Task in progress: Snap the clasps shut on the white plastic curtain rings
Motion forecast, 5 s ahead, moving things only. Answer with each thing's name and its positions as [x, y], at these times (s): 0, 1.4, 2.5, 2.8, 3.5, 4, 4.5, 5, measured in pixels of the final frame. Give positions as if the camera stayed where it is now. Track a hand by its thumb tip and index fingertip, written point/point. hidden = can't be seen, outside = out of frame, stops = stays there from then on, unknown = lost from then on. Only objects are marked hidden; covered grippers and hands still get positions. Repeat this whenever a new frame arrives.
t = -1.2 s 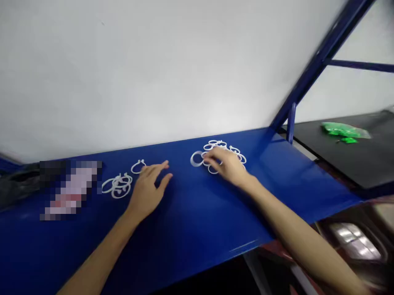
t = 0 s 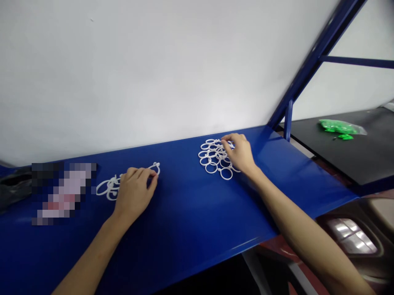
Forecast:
white plastic curtain ring: [153, 170] [182, 192] [223, 134] [238, 149] [237, 151] hidden hidden hidden
white plastic curtain ring: hidden hidden hidden hidden hidden [153, 186] [152, 186] [170, 194]
left hand: [156, 176]/[155, 177] [178, 188]/[181, 190] [135, 172]/[131, 165] [131, 176]/[133, 173] [130, 177]/[132, 174] [148, 177]/[150, 173] [145, 180]/[147, 175] [134, 180]/[146, 171]
right hand: [223, 141]/[222, 142] [186, 186]/[185, 193] [229, 138]/[227, 137] [243, 147]/[243, 149] [241, 144]/[242, 146] [194, 179]/[191, 177] [161, 193]/[160, 186] [173, 199]/[176, 195]

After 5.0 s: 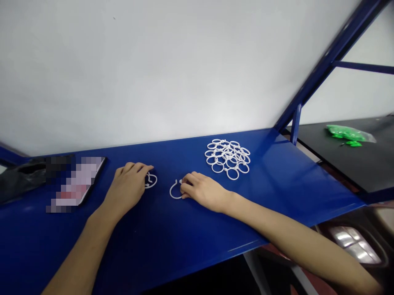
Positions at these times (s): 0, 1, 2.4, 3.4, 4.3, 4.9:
white plastic curtain ring: [177, 191] [182, 188] [237, 147] hidden hidden hidden
white plastic curtain ring: hidden hidden hidden [162, 173] [181, 182] [177, 180]
white plastic curtain ring: hidden hidden hidden [157, 173] [166, 185] [165, 186]
white plastic curtain ring: hidden hidden hidden [154, 181] [173, 193] [181, 203]
left hand: [142, 175]/[153, 167] [178, 183]/[182, 186] [147, 174]/[146, 174] [154, 170]/[153, 168] [167, 177]/[170, 176] [172, 171]/[173, 174]
right hand: [180, 195]/[183, 192] [187, 185]/[185, 190] [245, 147]/[240, 147] [226, 150]/[221, 148] [188, 182]/[186, 182] [185, 185]/[181, 190]

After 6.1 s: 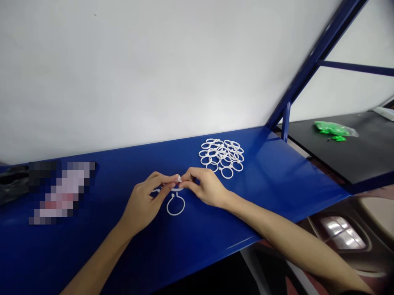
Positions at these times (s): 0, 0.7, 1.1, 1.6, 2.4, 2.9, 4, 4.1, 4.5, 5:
white plastic curtain ring: [177, 184] [232, 136] [228, 144] hidden hidden hidden hidden hidden hidden hidden
white plastic curtain ring: [156, 191] [156, 191] [156, 191] [160, 181] [190, 185] [186, 180] [204, 174] [222, 171] [222, 167] hidden
white plastic curtain ring: [175, 205] [175, 205] [175, 205] [175, 205] [175, 205] [175, 205] [175, 205] [175, 205] [174, 203] [179, 194]
left hand: [174, 183]/[178, 179] [153, 179]/[152, 172] [152, 179]/[151, 174] [153, 177]/[151, 180] [173, 182]/[177, 183] [176, 183]/[179, 180] [174, 185]/[176, 183] [177, 191]/[176, 186] [175, 193]/[176, 194] [179, 188]/[175, 188]
right hand: [180, 183]/[182, 185] [233, 140]/[231, 141] [227, 143]/[225, 144] [218, 140]/[216, 140] [180, 177]/[183, 172] [178, 179]/[184, 179] [203, 181]/[205, 183] [214, 174]/[217, 176] [217, 165]/[222, 170] [194, 182]/[199, 183]

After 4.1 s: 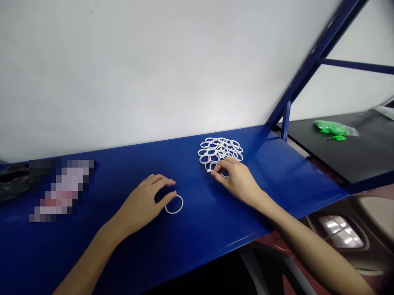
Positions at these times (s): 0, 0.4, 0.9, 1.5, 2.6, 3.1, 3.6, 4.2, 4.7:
white plastic curtain ring: [174, 204] [173, 201] [178, 193] [178, 194] [229, 158] hidden hidden hidden hidden
left hand: [176, 190]/[175, 185] [174, 191]/[175, 193] [178, 187]/[174, 187] [177, 187]/[177, 190] [169, 178]/[169, 173] [169, 178]/[167, 169] stops
right hand: [213, 173]/[215, 175] [216, 164]/[221, 169] [192, 181]/[197, 182] [183, 194]/[180, 199] [231, 156]/[229, 158] [195, 172]/[194, 171] [191, 175]/[189, 171] [203, 161]/[207, 143] [201, 164]/[207, 145]

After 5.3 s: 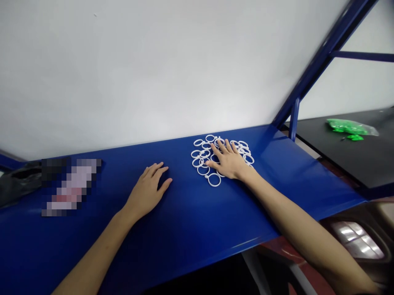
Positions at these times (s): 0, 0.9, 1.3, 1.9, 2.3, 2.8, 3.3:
white plastic curtain ring: [214, 179] [214, 179] [214, 179] [213, 180] [205, 183] [199, 171] [203, 168]
right hand: [204, 162]/[210, 144] [208, 158]/[214, 142] [209, 156]/[213, 140] [209, 186]/[211, 177] [207, 192]/[206, 185] [196, 179]/[203, 172] [202, 175]/[204, 171]

